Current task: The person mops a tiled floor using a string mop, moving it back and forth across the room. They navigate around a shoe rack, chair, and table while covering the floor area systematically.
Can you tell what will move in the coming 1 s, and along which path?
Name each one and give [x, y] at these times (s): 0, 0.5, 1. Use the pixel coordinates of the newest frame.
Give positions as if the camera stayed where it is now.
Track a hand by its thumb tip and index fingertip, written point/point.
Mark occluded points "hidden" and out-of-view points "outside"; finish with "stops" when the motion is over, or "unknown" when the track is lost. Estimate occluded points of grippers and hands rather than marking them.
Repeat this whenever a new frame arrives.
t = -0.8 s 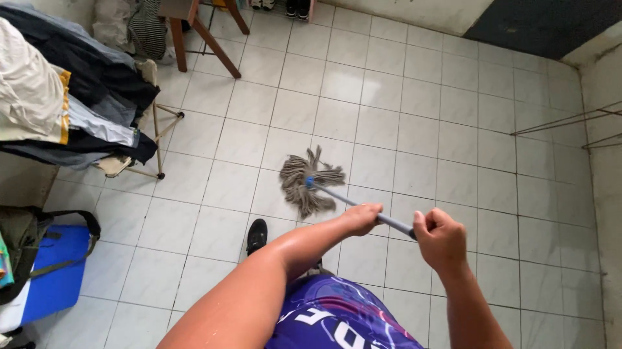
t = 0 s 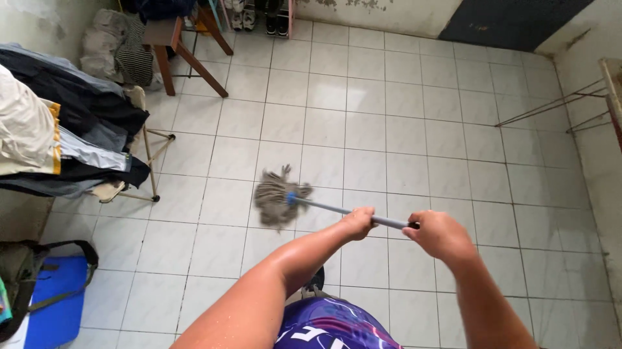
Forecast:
string mop with grey handle: [321, 206] [251, 208] [271, 197]
left hand: [375, 225]/[370, 219] [303, 219]/[301, 215] [330, 217]/[327, 216]
right hand: [410, 232]/[410, 228] [330, 223]/[327, 219] [353, 233]/[360, 236]

